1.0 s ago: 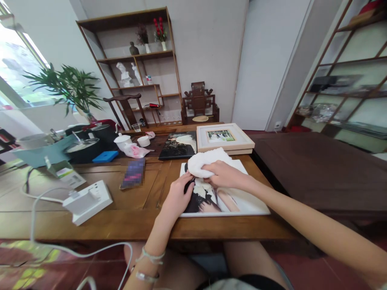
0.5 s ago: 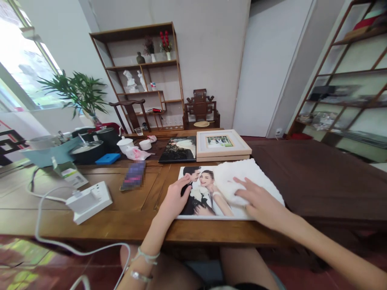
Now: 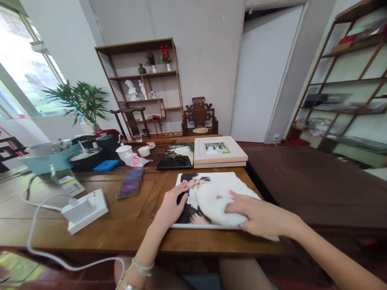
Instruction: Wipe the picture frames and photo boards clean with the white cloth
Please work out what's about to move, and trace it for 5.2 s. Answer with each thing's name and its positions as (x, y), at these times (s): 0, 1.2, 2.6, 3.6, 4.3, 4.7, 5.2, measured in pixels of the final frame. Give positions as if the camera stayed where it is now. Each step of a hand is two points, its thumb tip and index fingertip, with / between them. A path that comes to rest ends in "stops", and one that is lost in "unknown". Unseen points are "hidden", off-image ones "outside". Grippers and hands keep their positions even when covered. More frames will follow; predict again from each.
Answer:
white cloth: (227, 203) (224, 174) (219, 226) (216, 221) (202, 206) (233, 191) (194, 172)
left hand: (187, 193)/(191, 188) (186, 193)/(191, 189) (187, 193)/(191, 189) (186, 193)/(191, 188) (179, 187)/(183, 177) (188, 193)/(192, 187) (188, 194)/(192, 189)
right hand: (249, 222)/(225, 220) (229, 190)/(217, 183) (235, 269)/(209, 255) (230, 258)/(205, 250) (209, 231)/(193, 232) (235, 205)/(220, 203) (183, 180)/(181, 182)

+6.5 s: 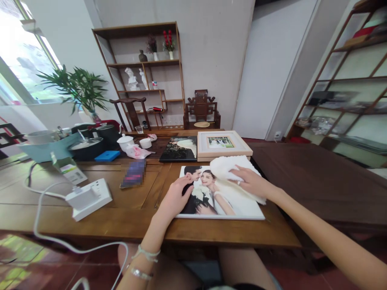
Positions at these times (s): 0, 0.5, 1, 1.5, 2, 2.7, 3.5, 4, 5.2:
white cloth: (235, 172) (228, 205) (230, 167) (225, 206) (220, 170) (222, 172) (230, 178) (204, 167) (234, 183)
right hand: (237, 182)/(224, 175) (242, 231)/(223, 227) (232, 179)/(218, 173) (237, 239)/(215, 233) (218, 186)/(205, 183) (223, 187)/(209, 185) (233, 190)/(221, 186) (196, 175)/(193, 177) (245, 205)/(227, 200)

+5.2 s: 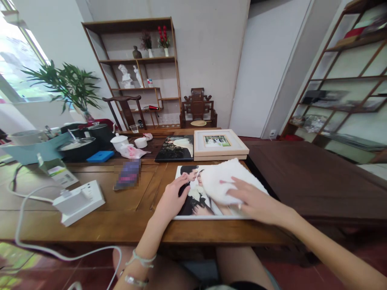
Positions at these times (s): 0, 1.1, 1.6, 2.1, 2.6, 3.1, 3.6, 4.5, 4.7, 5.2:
white cloth: (231, 182) (222, 206) (231, 169) (206, 204) (242, 178) (216, 183) (228, 179) (272, 178) (285, 167) (272, 158)
white wedding photo board with gold stand: (214, 192) (214, 192) (214, 192) (214, 192) (214, 192) (212, 191) (207, 179) (216, 175) (211, 182) (210, 193)
left hand: (190, 186)/(192, 179) (188, 187)/(193, 179) (189, 187)/(193, 179) (181, 178)/(183, 168) (181, 183)/(183, 177) (176, 175)/(170, 168) (170, 152)/(163, 143) (183, 179)/(185, 176) (177, 178)/(181, 177) (180, 183)/(182, 181)
right hand: (242, 204)/(223, 199) (237, 237)/(217, 234) (232, 181)/(219, 175) (219, 233)/(199, 234) (243, 178)/(235, 177) (214, 207)/(202, 198) (228, 202)/(218, 198) (272, 170)/(273, 163) (283, 165)/(294, 156) (266, 164)/(280, 149)

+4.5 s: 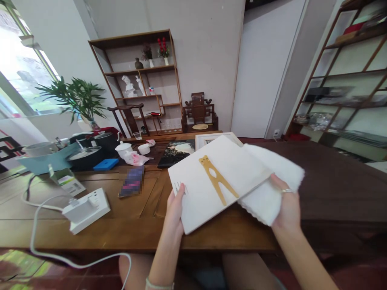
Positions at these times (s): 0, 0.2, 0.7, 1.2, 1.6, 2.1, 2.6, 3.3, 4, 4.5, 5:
white cloth: (272, 182) (285, 170) (272, 161) (239, 177) (238, 184) (238, 182) (233, 176) (244, 203) (255, 221) (228, 175) (232, 207)
white wedding photo board with gold stand: (216, 180) (212, 187) (212, 199) stops
left hand: (184, 185)/(186, 182) (179, 184)/(182, 183) (182, 189)/(184, 187) (183, 189)/(185, 190) (191, 198)/(177, 185) (189, 194)/(184, 186) (188, 194)/(190, 185) (185, 193)/(186, 182) stops
right hand: (271, 174)/(273, 167) (282, 169)/(294, 159) (265, 168)/(279, 153) (252, 190)/(235, 191) (247, 202)/(224, 198) (246, 198)/(226, 193) (228, 190)/(218, 184) (257, 230)/(238, 225) (274, 249)/(240, 244) (229, 189)/(215, 184) (235, 231)/(214, 225)

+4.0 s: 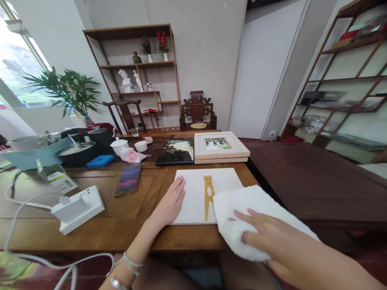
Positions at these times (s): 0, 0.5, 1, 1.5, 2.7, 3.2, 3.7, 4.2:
white cloth: (257, 221) (229, 174) (234, 207) (226, 196) (213, 190) (208, 214) (203, 149) (217, 166)
right hand: (277, 250)/(242, 245) (230, 188)/(215, 183) (236, 232)/(215, 225) (219, 224)/(206, 218) (215, 210)/(201, 206) (217, 237)/(203, 244) (209, 163)/(200, 157) (217, 176)/(206, 175)

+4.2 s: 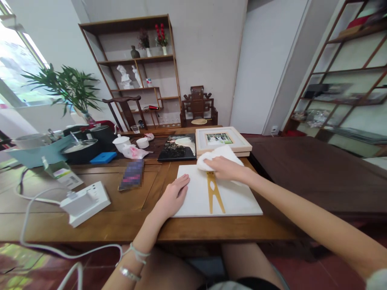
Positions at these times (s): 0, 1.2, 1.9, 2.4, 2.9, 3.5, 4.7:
white cloth: (219, 160) (241, 174) (231, 166) (241, 206) (223, 168) (219, 174) (209, 180)
left hand: (188, 187)/(192, 179) (190, 187)/(193, 179) (190, 186)/(193, 179) (189, 187)/(192, 179) (189, 186)/(192, 176) (189, 186)/(192, 177) (186, 182)/(188, 170)
right hand: (219, 170)/(209, 169) (249, 192)/(228, 189) (235, 182)/(217, 175) (264, 236)/(234, 235) (225, 184)/(207, 183) (224, 191)/(204, 188) (209, 201)/(195, 200)

